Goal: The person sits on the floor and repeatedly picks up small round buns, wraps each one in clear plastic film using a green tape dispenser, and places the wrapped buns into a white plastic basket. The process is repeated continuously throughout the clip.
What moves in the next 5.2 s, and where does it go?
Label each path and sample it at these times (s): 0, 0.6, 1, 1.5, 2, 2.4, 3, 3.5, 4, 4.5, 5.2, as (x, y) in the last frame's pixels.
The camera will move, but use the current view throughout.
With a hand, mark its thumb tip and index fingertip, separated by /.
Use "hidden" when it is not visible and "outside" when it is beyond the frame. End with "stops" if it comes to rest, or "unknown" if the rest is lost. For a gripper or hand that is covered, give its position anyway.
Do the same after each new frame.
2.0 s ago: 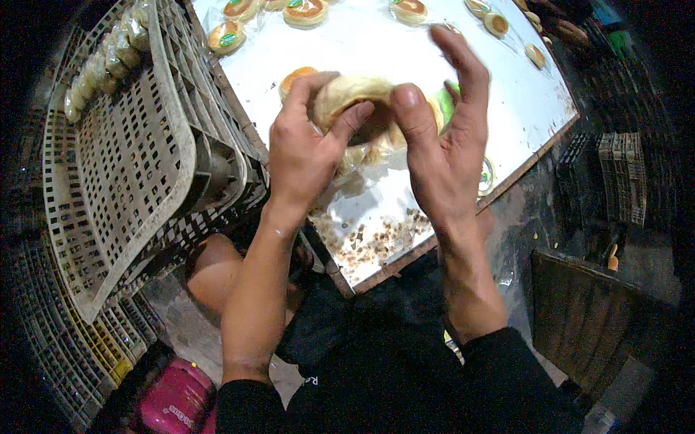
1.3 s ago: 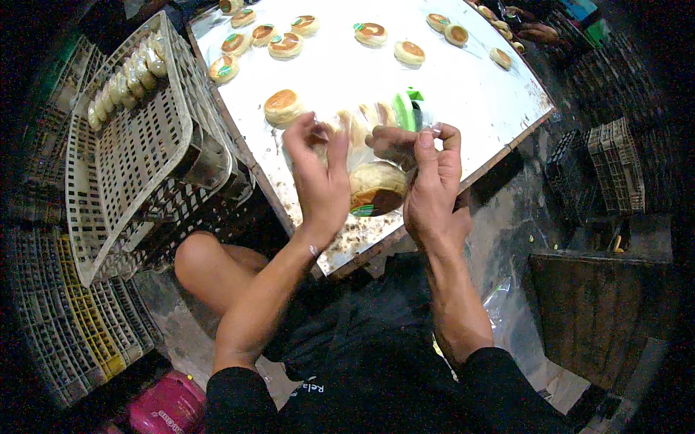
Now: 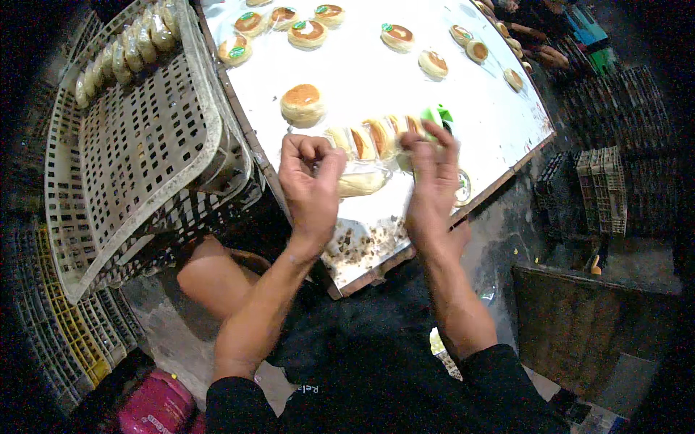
round bun in clear wrapper: (356, 180) (388, 191) (391, 211) (291, 156) (300, 163) stops
round bun in clear wrapper: (432, 64) (432, 64) (432, 64) (432, 64) (439, 69) (444, 72) (387, 200) (390, 207) (385, 197) (395, 206) (386, 226)
left hand: (338, 148)/(318, 158) (367, 153)/(348, 157) (378, 177)/(365, 170) (299, 132)/(270, 121) (295, 115)/(270, 107) (334, 113)/(317, 100) (348, 140)/(357, 141) (353, 146)/(357, 159) (343, 137)/(337, 134) (402, 186)/(369, 156) (380, 180)/(353, 136)
right hand: (416, 148)/(422, 132) (443, 194)/(434, 201) (389, 189)/(390, 176) (407, 97)/(409, 86) (393, 56)/(393, 52) (409, 75)/(415, 73) (414, 182)/(406, 171) (449, 157)/(440, 153) (455, 150)/(442, 146) (457, 167)/(448, 158) (391, 199)/(393, 177)

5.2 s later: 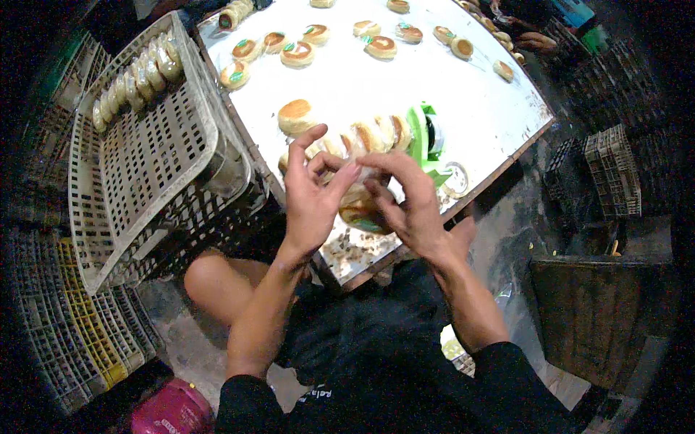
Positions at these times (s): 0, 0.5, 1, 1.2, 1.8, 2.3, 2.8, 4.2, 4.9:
round bun in clear wrapper: (367, 208) (361, 208) (370, 181) (372, 186) (371, 199) (349, 205) hidden hidden hidden
bunch of wrapped buns: (328, 149) (328, 149) (328, 149) (328, 149) (328, 149) (328, 149) (322, 155) (151, 116) (151, 93)
round golden bun in clear wrapper: (296, 117) (296, 117) (296, 117) (296, 117) (296, 117) (296, 117) (296, 117) (296, 117) (292, 146)
left hand: (356, 167)/(331, 133) (361, 177)/(348, 160) (351, 157)/(336, 159) (356, 159)/(343, 161) (361, 175)/(344, 179) (340, 166)/(321, 176) (307, 162)/(286, 134) (152, 144)/(142, 102) (202, 88)/(189, 45)
right hand: (371, 184)/(367, 162) (377, 180)/(378, 169) (450, 160)/(457, 163) (445, 154)/(447, 165) (371, 180)/(381, 164) (350, 183)/(364, 162) (349, 157)/(341, 113) (185, 105)/(142, 92) (304, 159)/(300, 127)

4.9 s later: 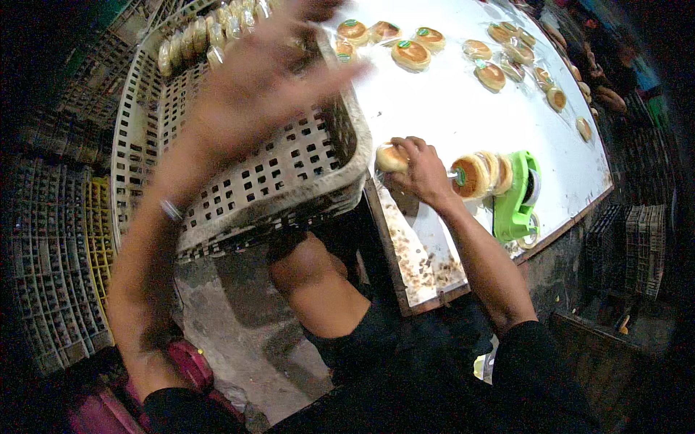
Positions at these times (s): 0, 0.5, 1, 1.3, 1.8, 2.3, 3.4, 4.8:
round golden bun in clear wrapper: (392, 158) (515, 216) (512, 255) (516, 212) (505, 220) (533, 273) (496, 249) (478, 220)
left hand: (357, 82)/(336, 16) (501, 185)/(492, 186) (489, 200)/(486, 205) (454, 164)/(472, 172) (480, 185)/(479, 180) (523, 239)/(516, 215) (492, 224)/(486, 208) (466, 186)/(457, 179)
right hand: (397, 173)/(401, 139) (518, 220)/(532, 201) (552, 224)/(543, 223) (496, 250)/(549, 229) (531, 202)/(524, 197) (555, 234)/(550, 221) (499, 224)/(505, 222) (475, 221)/(470, 203)

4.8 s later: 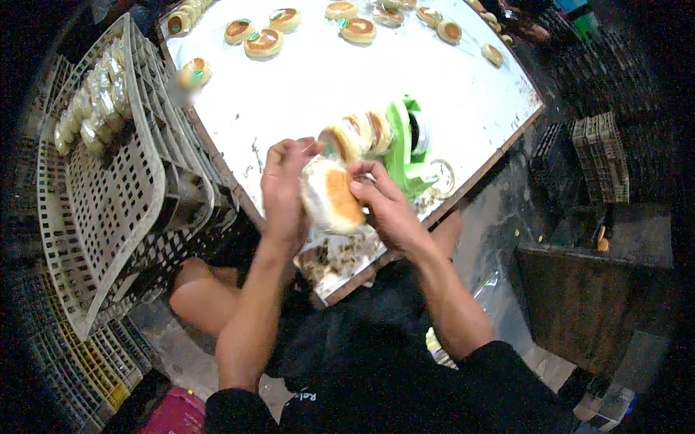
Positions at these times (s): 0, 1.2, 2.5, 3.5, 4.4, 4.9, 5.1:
round golden bun in clear wrapper: (333, 196) (320, 149) stops
round bun with green label: (357, 30) (314, 172) (328, 213) (348, 206) (295, 165) (294, 157) (294, 157)
round bun with green label: (263, 43) (263, 43) (263, 43) (263, 43) (263, 43) (254, 48) (270, 119)
left hand: (315, 162)/(309, 156) (274, 131)/(295, 130) (321, 177)/(310, 158) (327, 176)/(307, 182) (284, 149)/(275, 133) (274, 128)/(229, 123) (280, 125)/(248, 109)
right hand: (353, 193)/(347, 174) (342, 170)/(351, 144) (340, 196)/(346, 170) (431, 152)/(432, 162) (324, 145)/(328, 133) (260, 42)/(265, 48) (264, 112)/(285, 75)

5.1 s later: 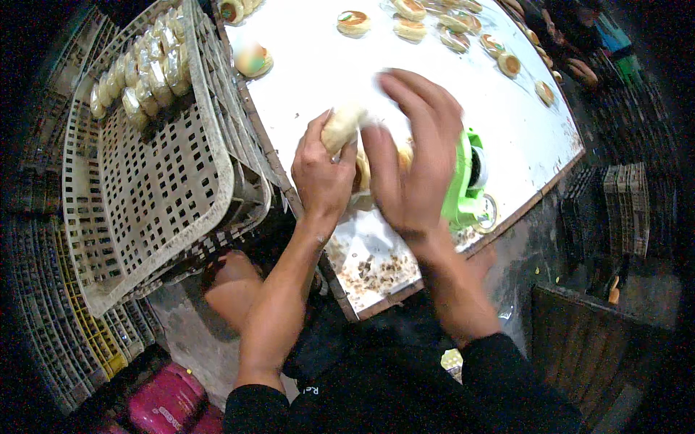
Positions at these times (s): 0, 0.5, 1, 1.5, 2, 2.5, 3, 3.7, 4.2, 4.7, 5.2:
round bun with green label: (341, 127) (426, 259) (445, 271) (406, 265) (397, 223) (396, 221) (387, 224) (339, 175) stops
empty beige plastic crate: hidden hidden hidden hidden hidden hidden hidden (469, 405) (469, 405) (471, 407) (547, 362)
left hand: (352, 136)/(319, 111) (419, 221)/(410, 205) (460, 245)/(450, 223) (421, 235)/(396, 178) (383, 198)/(362, 201) (388, 192)/(375, 196) (387, 204)/(369, 196) (294, 154)/(300, 140) (277, 113)/(268, 118) (270, 133)/(262, 125) (421, 119)/(394, 95)
right hand: (352, 126)/(378, 91) (475, 238)/(466, 230) (497, 240)/(492, 228) (424, 241)/(432, 225) (436, 208)/(444, 192) (480, 215)/(474, 226) (397, 216)/(408, 189) (580, 311)/(591, 322) (440, 416)/(435, 422) (469, 378)/(460, 379) (577, 350)/(567, 355)

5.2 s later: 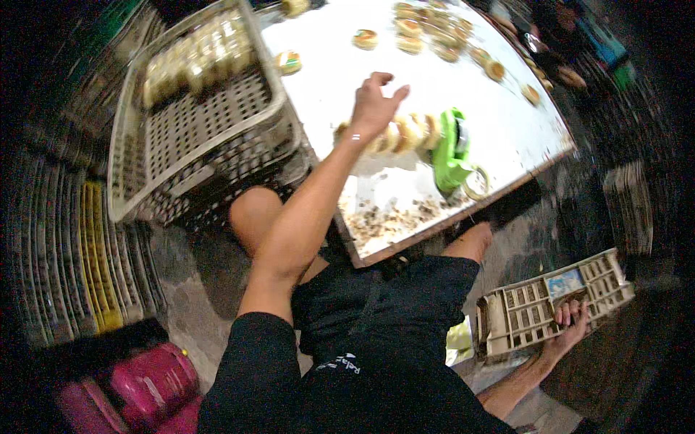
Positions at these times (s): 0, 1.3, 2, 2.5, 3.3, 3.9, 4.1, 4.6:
round bun with green label: (365, 39) (365, 39) (365, 39) (365, 39) (391, 103) (422, 142) (422, 140) (405, 184)
empty beige plastic crate: (552, 304) (199, 92) (163, 105) (157, 144) stops
left hand: (407, 90)/(389, 79) (375, 141)/(365, 116) (371, 129)/(358, 109) (368, 108)/(355, 93) (375, 82)/(376, 76) (399, 131)/(381, 128) (380, 113)/(363, 120) (387, 104)/(384, 131)
right hand: (583, 305)/(574, 311) (115, 188)/(116, 172) (185, 93)/(193, 83) (354, 37)/(361, 36) (422, 105)/(416, 99) (457, 128)/(452, 116) (459, 127)/(457, 113) (460, 125)/(456, 120)

